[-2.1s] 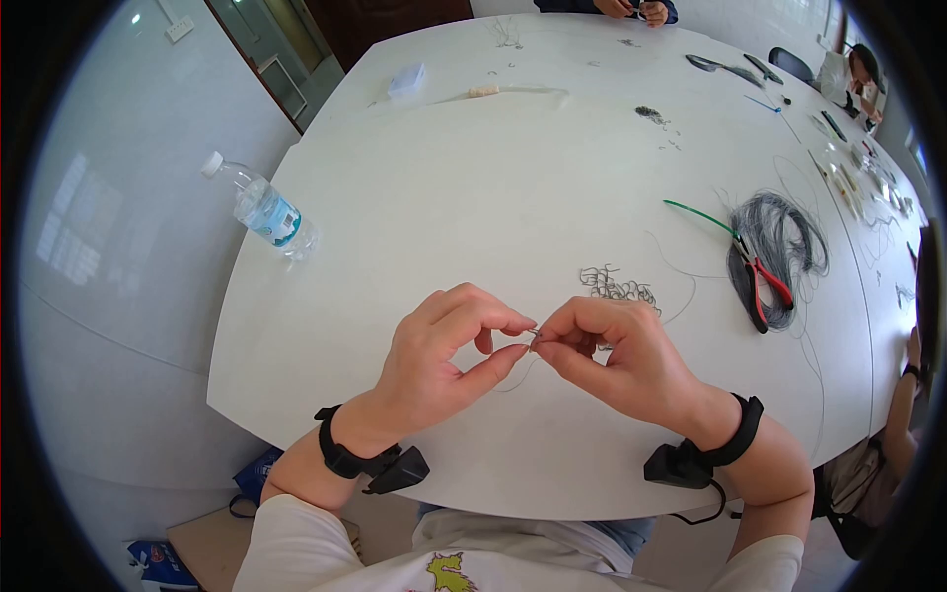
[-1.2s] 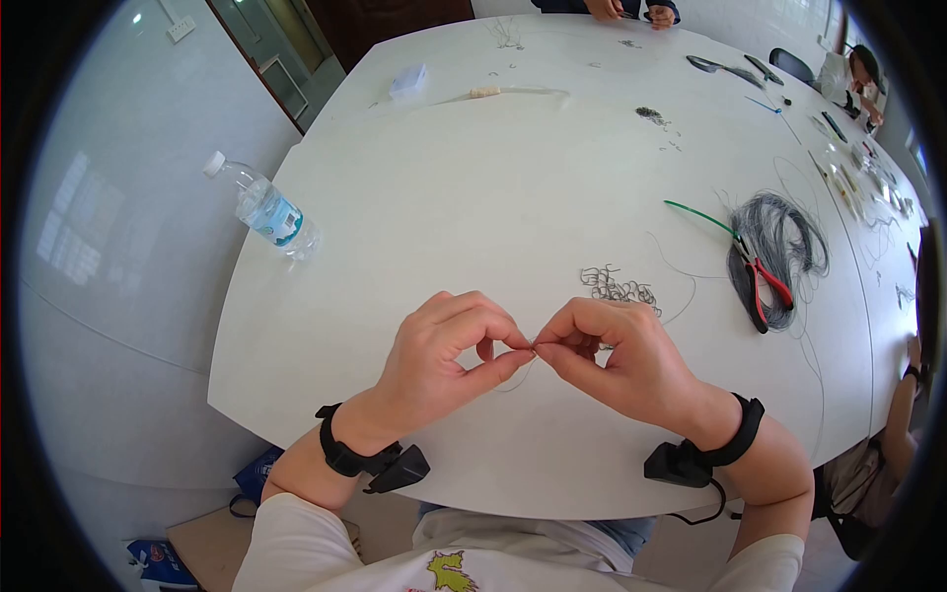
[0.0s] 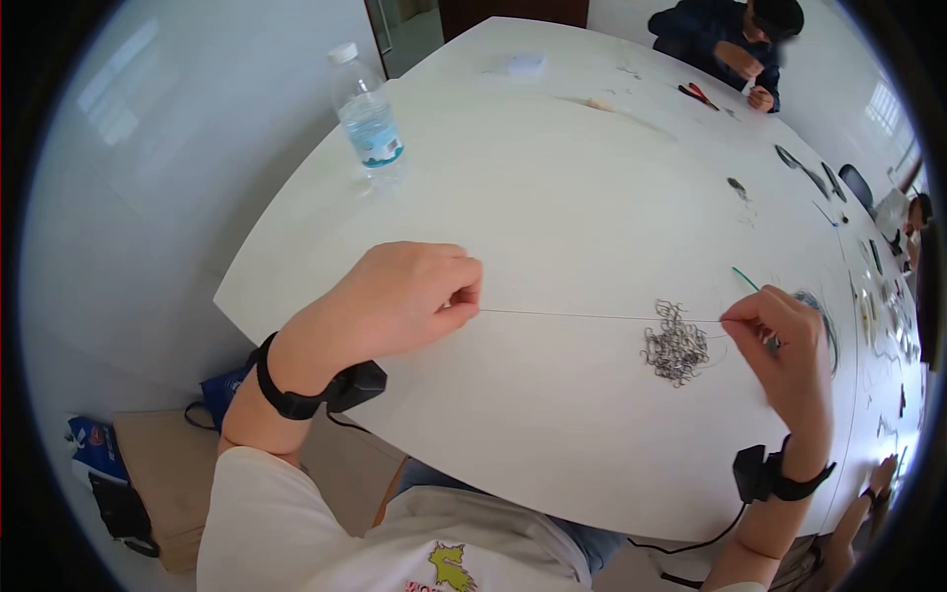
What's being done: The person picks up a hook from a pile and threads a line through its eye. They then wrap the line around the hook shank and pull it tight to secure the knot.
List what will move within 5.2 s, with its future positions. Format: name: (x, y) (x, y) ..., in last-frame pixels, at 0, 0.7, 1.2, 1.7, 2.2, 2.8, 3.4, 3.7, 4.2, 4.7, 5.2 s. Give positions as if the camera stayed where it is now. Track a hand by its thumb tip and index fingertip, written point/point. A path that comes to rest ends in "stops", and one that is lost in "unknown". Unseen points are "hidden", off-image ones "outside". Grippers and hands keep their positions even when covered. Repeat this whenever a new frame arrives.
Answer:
thin fishing line with hook: (599, 315) (463, 263) (621, 225) stops
thin gray fishing line: hidden hidden (728, 336) (729, 323) (716, 286) (727, 285) (724, 292) (720, 292) (708, 301) stops
left hand: (467, 306)/(456, 305) (371, 281)/(358, 275) (652, 349)/(644, 338) (724, 294)/(722, 297) (652, 201)/(653, 204) (671, 219)/(669, 226) (673, 226)/(671, 231) (674, 226)/(673, 232) (676, 229)/(677, 238) (680, 231)/(680, 241) (685, 231)/(684, 241)
right hand: (736, 322)/(738, 321) (753, 257)/(747, 237) (735, 336)/(743, 330) (737, 340)/(748, 339) (767, 334)/(768, 336) (794, 320)/(794, 324) (788, 324)/(789, 328) (789, 325)/(791, 328) (782, 326)/(785, 331) stops

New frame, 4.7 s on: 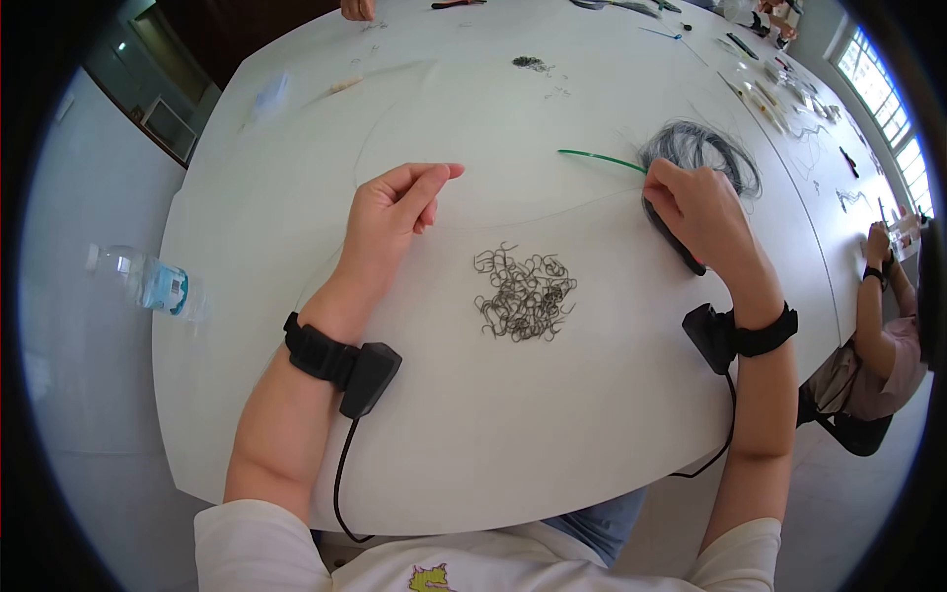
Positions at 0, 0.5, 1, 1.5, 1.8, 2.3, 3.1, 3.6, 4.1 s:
thin gray fishing line: (539, 216) (536, 219) (537, 226) (538, 228) (541, 225) (509, 282) (444, 395) (428, 398) (433, 374)
left hand: (444, 172)/(459, 178) (448, 169)/(462, 176) (450, 168)/(464, 175) (450, 171)/(464, 178) (452, 172)/(466, 179) (74, 137)/(96, 88) (483, 326)/(489, 248) (479, 330)/(477, 327) (454, 281)/(453, 283)
right hand: (653, 189)/(662, 192) (650, 189)/(660, 191) (646, 195)/(658, 197) (646, 194)/(658, 197) (647, 194)/(660, 198) (557, 440)/(558, 430) (512, 339)/(517, 321) (532, 332)/(537, 326) (520, 243)/(529, 234)

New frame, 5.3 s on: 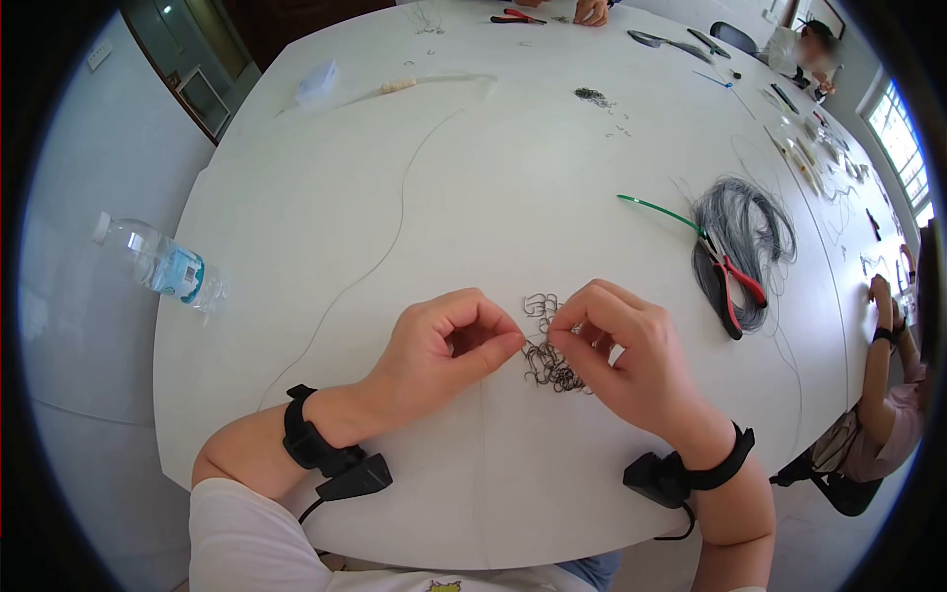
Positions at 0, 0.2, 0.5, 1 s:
right hand: (560, 339)/(568, 332) (574, 326)/(582, 317) (554, 348)/(569, 337) (554, 345)/(562, 347)

